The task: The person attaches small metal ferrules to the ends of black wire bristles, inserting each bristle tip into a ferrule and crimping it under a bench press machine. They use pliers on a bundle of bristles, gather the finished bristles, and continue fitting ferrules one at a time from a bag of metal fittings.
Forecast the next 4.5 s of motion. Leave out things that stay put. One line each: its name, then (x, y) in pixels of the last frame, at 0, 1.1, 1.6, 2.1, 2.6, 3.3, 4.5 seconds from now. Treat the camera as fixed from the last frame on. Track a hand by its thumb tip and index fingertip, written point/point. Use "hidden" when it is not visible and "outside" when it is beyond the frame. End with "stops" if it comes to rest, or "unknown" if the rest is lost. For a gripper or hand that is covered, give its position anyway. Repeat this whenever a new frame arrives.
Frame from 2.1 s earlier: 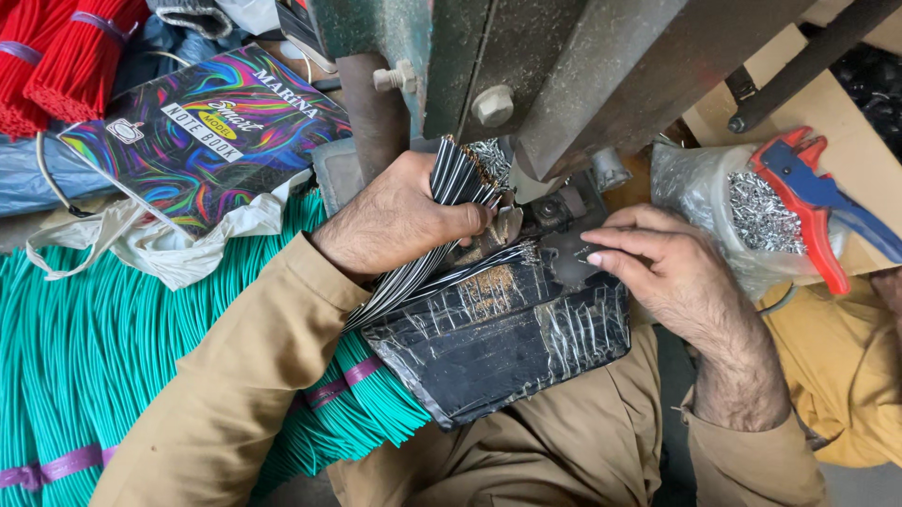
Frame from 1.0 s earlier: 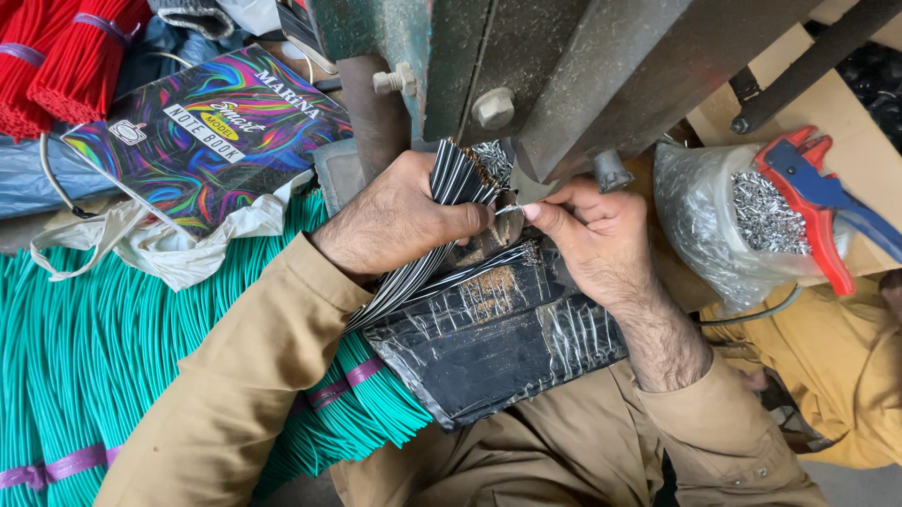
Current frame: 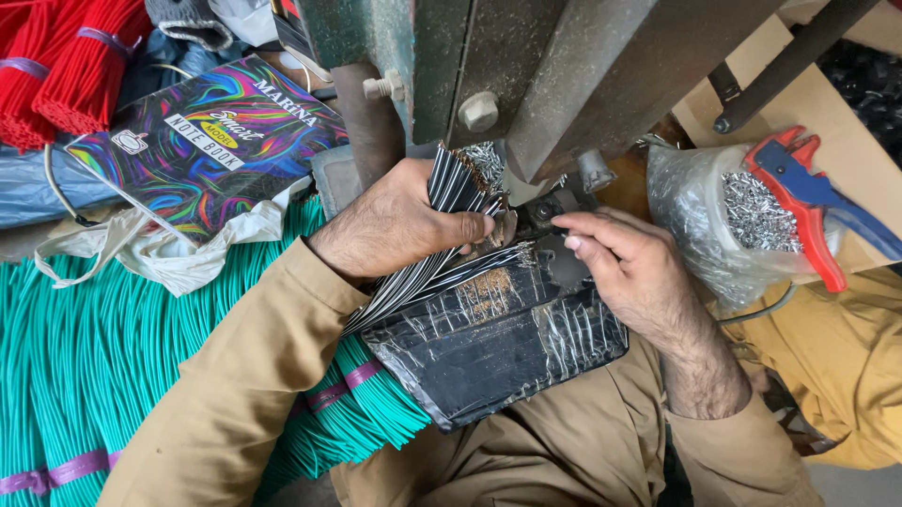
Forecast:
handful of small silver ferrules: hidden hidden hidden hidden hidden (742, 210) (569, 281)
right hand: (577, 242)/(566, 229) (545, 237)/(539, 222) (587, 248)/(575, 235) (530, 209)/(527, 203) (522, 211)/(520, 205) (734, 220)/(730, 195) (600, 258)/(596, 244)

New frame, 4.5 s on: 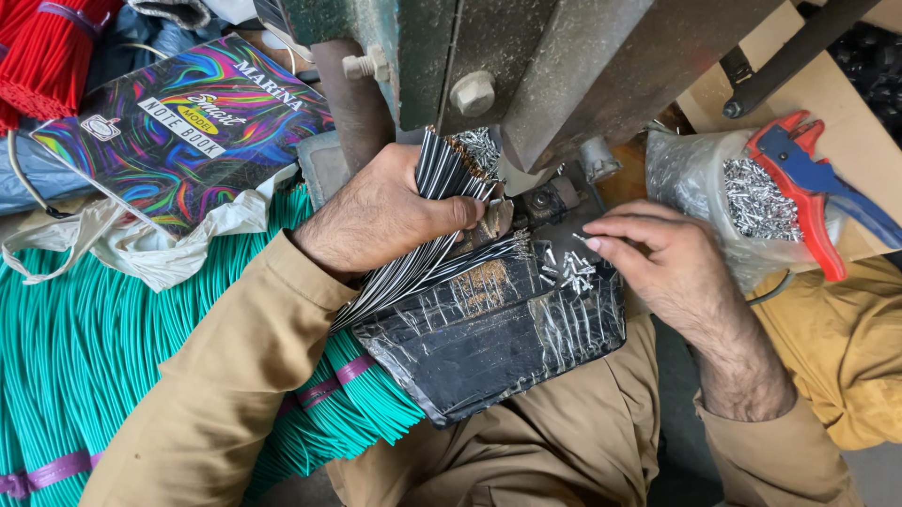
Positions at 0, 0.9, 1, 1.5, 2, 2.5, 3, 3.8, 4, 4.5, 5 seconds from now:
right hand: (596, 247)/(592, 232) (526, 198)/(523, 196) (523, 202)/(521, 196) (545, 235)/(538, 218) (566, 221)/(563, 210) (523, 203)/(521, 194) (566, 233)/(555, 219) (594, 272)/(594, 262) (589, 275)/(587, 258) (545, 203)/(536, 195) (522, 201)/(522, 196)

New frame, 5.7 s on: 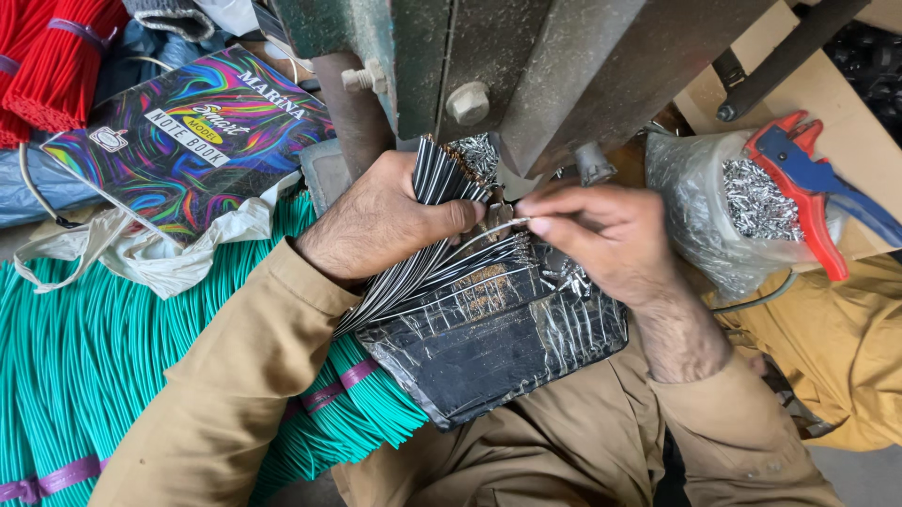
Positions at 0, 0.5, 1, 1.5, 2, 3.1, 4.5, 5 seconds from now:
right hand: (540, 225)/(533, 210) (592, 232)/(587, 219) (534, 201)/(527, 195) (524, 208)/(524, 206) (579, 246)/(576, 232) (528, 214)/(523, 204) (525, 207)/(524, 203) (560, 276)/(554, 263)

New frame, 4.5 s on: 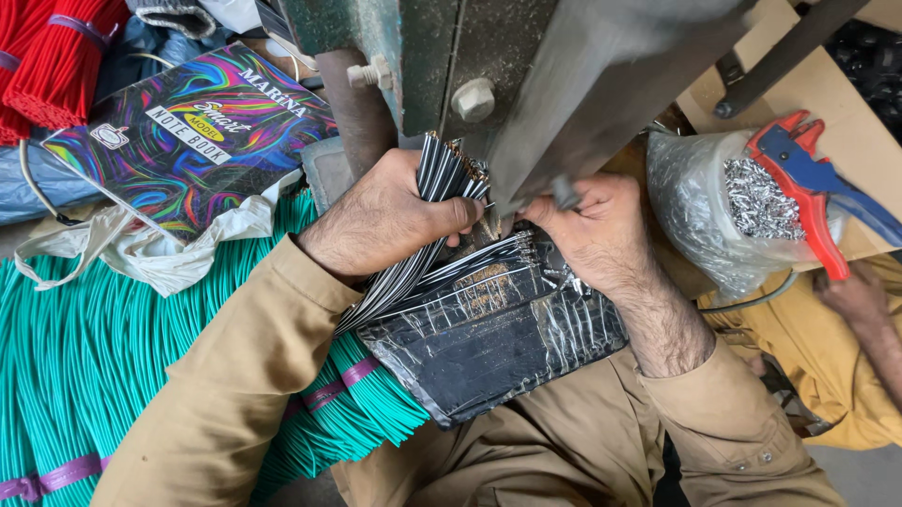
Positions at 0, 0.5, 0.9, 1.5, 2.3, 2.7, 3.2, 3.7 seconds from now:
right hand: (526, 206)/(525, 202) (561, 275)/(555, 262) (552, 209)/(546, 200) (524, 203)/(524, 195) (564, 237)/(568, 227) (536, 200)/(534, 193) (524, 206)/(522, 197) (567, 269)/(564, 257)

